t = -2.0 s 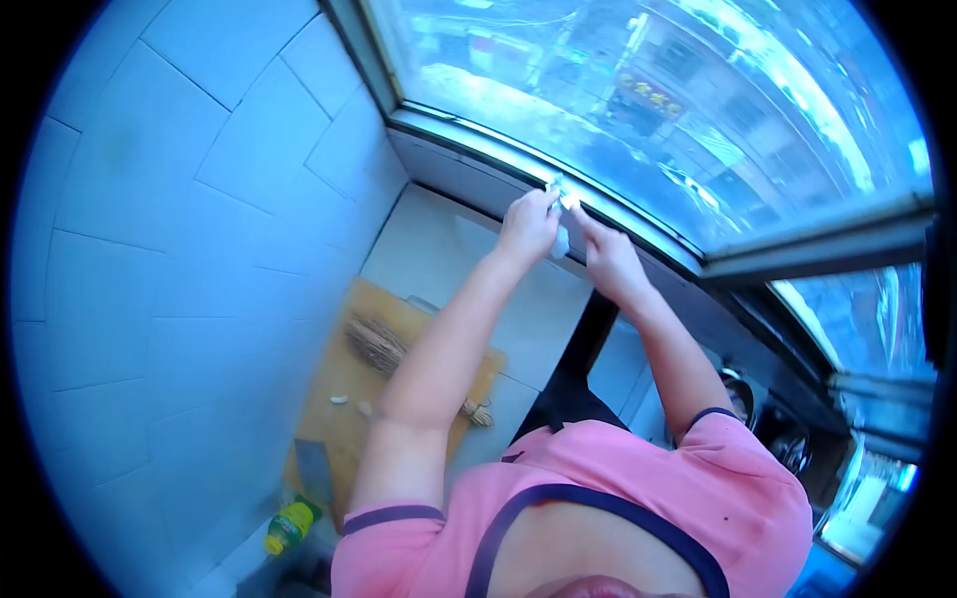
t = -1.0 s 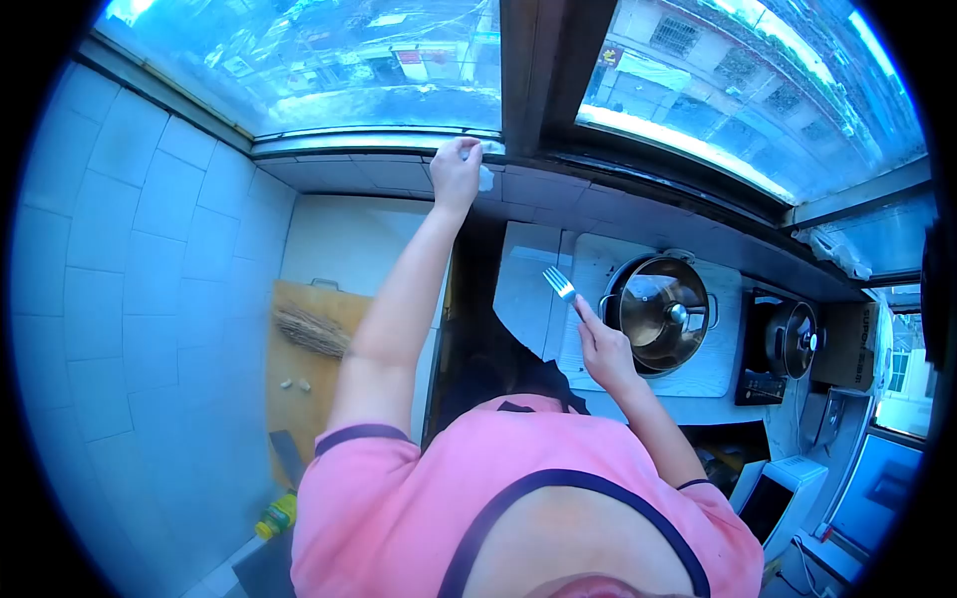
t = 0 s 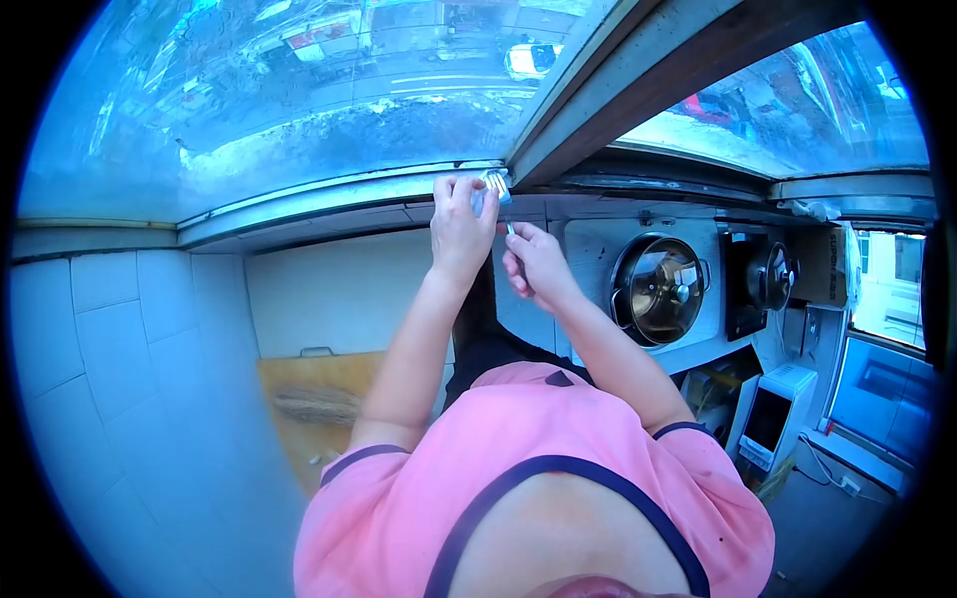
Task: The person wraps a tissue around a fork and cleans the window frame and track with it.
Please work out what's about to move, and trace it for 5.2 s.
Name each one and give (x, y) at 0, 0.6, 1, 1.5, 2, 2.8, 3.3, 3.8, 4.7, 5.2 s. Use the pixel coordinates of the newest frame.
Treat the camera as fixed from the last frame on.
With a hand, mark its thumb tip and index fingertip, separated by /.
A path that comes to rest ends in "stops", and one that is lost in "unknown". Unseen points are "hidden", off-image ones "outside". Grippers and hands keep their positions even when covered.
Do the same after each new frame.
white tissue: (489, 188) (503, 183) (506, 188) (506, 185) (504, 198) (502, 193) (509, 184) stops
left hand: (491, 193)/(477, 185) (512, 205)/(499, 188) (518, 218)/(504, 199) (514, 203)/(502, 183) (501, 207)/(492, 191) (508, 206)/(494, 184) (510, 197)/(501, 174) (508, 198)/(502, 177) (508, 197)/(500, 178) (505, 200)/(495, 178)
right hand: (509, 239)/(499, 228) (507, 228)/(501, 237) (511, 239)/(506, 244) (512, 224)/(508, 239) (517, 243)/(507, 257) (521, 237)/(512, 251) (509, 226)/(508, 243) (511, 230)/(511, 246) (508, 227)/(505, 242) (506, 227)/(504, 240)

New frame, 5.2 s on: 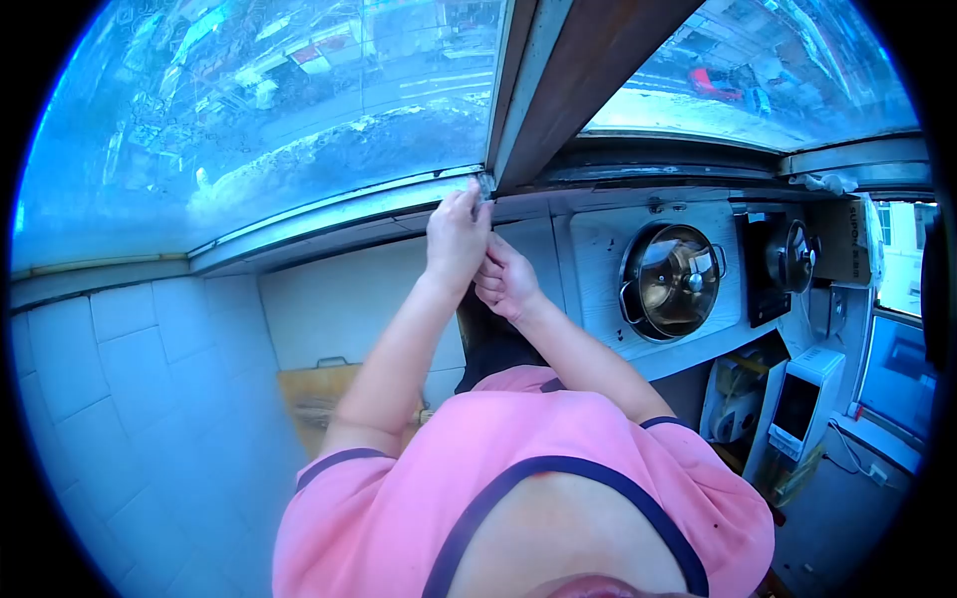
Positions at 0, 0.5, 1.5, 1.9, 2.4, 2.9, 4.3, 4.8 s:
metal fork: (484, 206) (492, 208) (509, 213) (494, 228) (484, 219) (474, 213) (485, 205) (474, 213)
white tissue: (484, 185) (484, 186) (491, 260) (460, 200) (462, 182) (463, 181) (479, 183) (473, 184)
left hand: (487, 205)/(475, 184) (492, 202)/(481, 180) (483, 254)/(485, 240) (450, 184)/(449, 180) (455, 185)/(449, 178) (467, 198)/(459, 180) (479, 194)/(472, 177) (478, 205)/(467, 191)

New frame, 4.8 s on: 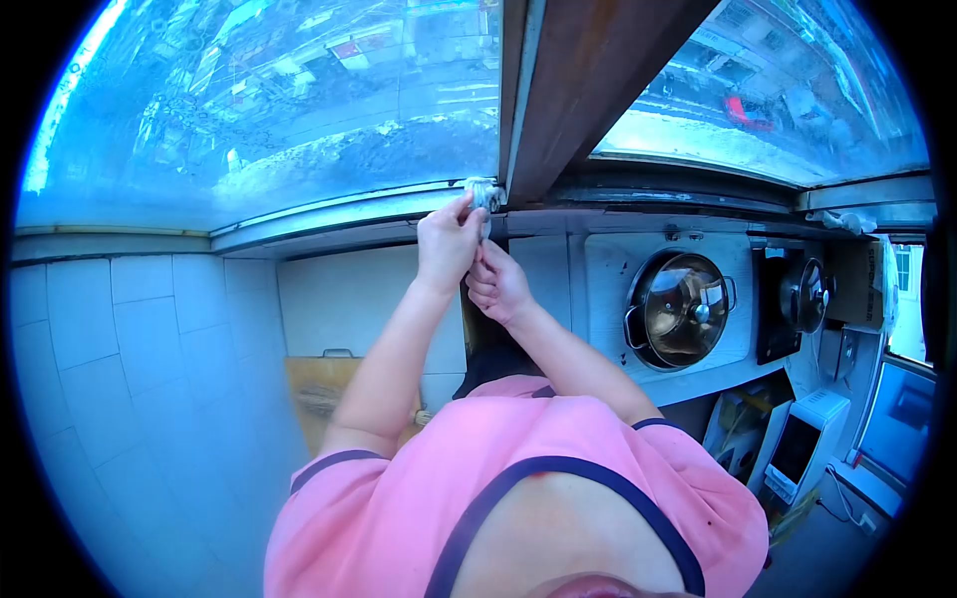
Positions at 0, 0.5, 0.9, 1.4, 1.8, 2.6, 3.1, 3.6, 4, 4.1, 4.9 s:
metal fork: (483, 224) (495, 220) (489, 224) (484, 245) (502, 226) (504, 269) (556, 300) (601, 343) (641, 340) (653, 341) (630, 362)
white tissue: (484, 196) (492, 195) (487, 196) (489, 220) (498, 204) (504, 244) (499, 288) (588, 379) (594, 375) (600, 371) (602, 359)
left hand: (487, 217)/(479, 202) (492, 210)/(485, 189) (488, 211)/(479, 188) (482, 237)/(475, 210) (506, 223)/(500, 193) (509, 265)/(500, 238) (504, 295)/(503, 280) (578, 372)/(576, 363) (568, 374)/(571, 372) (566, 371)/(571, 369) (579, 358)/(582, 331)
right hand: (488, 238)/(484, 255) (496, 239)/(490, 256) (490, 241)/(485, 260) (488, 263)/(481, 278) (500, 245)/(488, 257) (506, 280)/(496, 293) (555, 323)/(553, 328) (593, 376)/(597, 372) (629, 372)/(626, 367) (639, 371)/(636, 365) (620, 370)/(622, 363)

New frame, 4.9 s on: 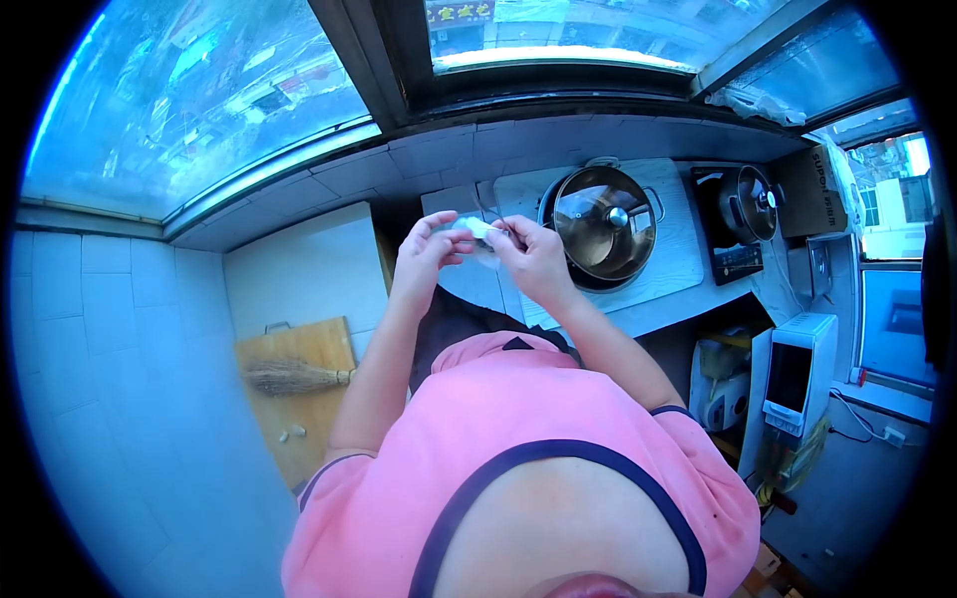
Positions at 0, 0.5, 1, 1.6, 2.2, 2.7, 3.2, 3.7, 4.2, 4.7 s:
metal fork: (504, 229) (521, 170) (532, 190) (532, 191) (538, 174) (564, 183) (529, 182) (553, 185) (556, 183) (569, 196)
white tissue: (477, 235) (495, 220) (500, 204) (523, 230) (526, 232) (525, 205) (519, 225) (537, 210) (551, 222) (560, 231)
left hand: (451, 236)/(456, 216) (465, 205)/(475, 213) (500, 213)/(500, 197) (506, 220)/(508, 220) (485, 172)/(489, 163) (493, 213)/(502, 213) (503, 217)/(516, 222) (517, 210)/(521, 221) (528, 221)/(531, 210) (544, 231)/(553, 222)
right hand: (494, 237)/(498, 234) (521, 191)/(521, 201) (514, 204)/(516, 192) (548, 214)/(548, 216) (530, 206)/(522, 209) (552, 201)/(546, 181) (539, 213)/(534, 188) (540, 205)/(552, 200) (543, 231)/(560, 222) (572, 222)/(580, 216)

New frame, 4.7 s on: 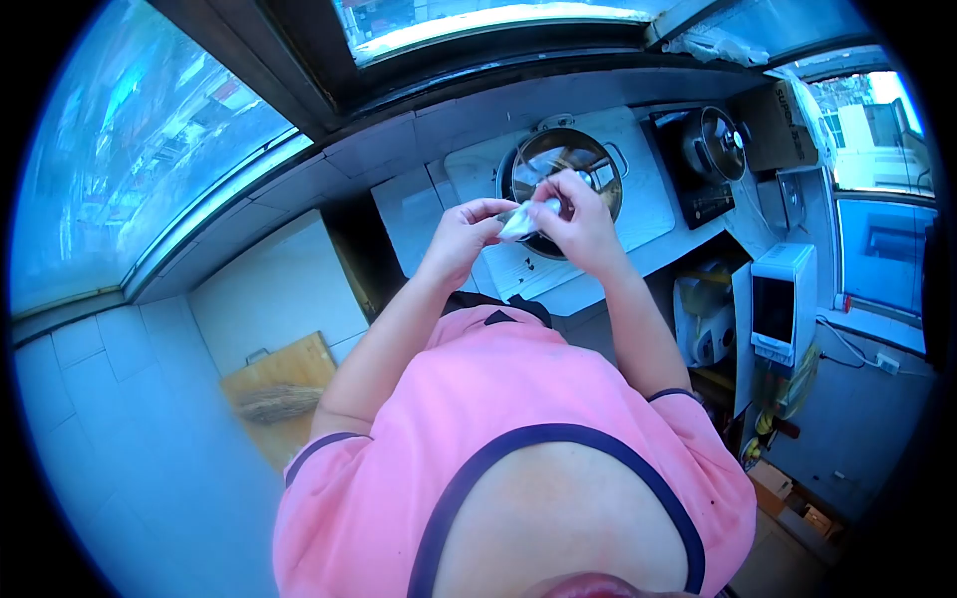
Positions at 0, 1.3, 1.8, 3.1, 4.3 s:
metal fork: (528, 182) (554, 212) (537, 203) (399, 159) (302, 87)
white tissue: (523, 220) (494, 197) (494, 175) (356, 129) (250, 61)
left hand: (505, 221)/(514, 207) (491, 194)/(489, 189) (486, 178)/(488, 166) (339, 138)/(334, 127) (243, 65)/(240, 81)
right hand: (535, 210)/(543, 203) (571, 234)/(558, 207) (562, 235)/(550, 202) (437, 183)/(407, 152) (318, 95)/(317, 99)

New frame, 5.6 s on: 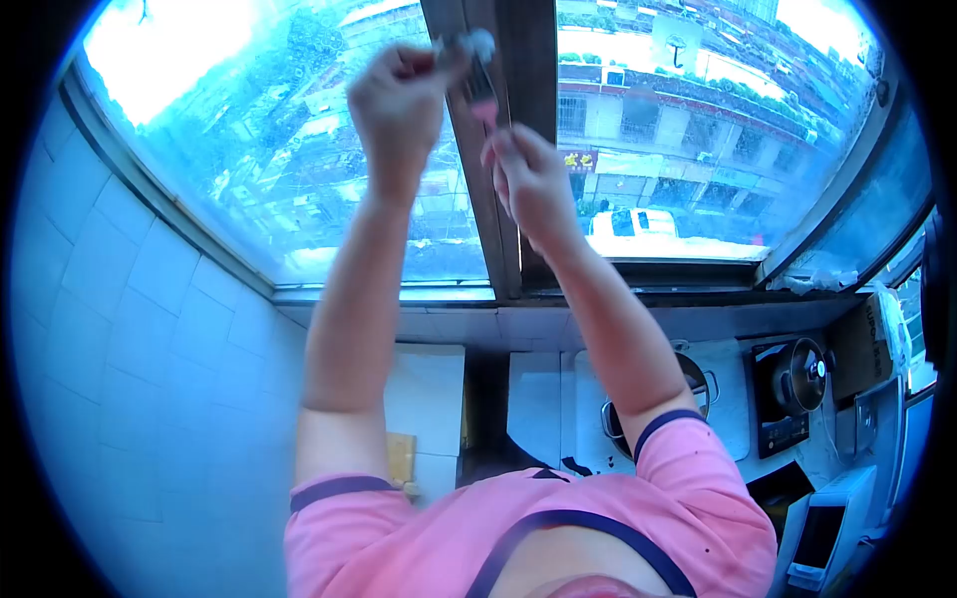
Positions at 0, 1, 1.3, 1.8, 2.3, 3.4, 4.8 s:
metal fork: (487, 123) (512, 212) outside outside outside outside (533, 349)
white tissue: (470, 48) (485, 159) outside outside outside outside (488, 321)
left hand: (462, 51)/(444, 67) (479, 164)/(465, 174) outside outside outside outside (480, 322)/(491, 322)
right hand: (497, 141)/(490, 165) (525, 222)/(521, 240) outside outside outside (514, 0)/(514, 45) (548, 360)/(543, 349)

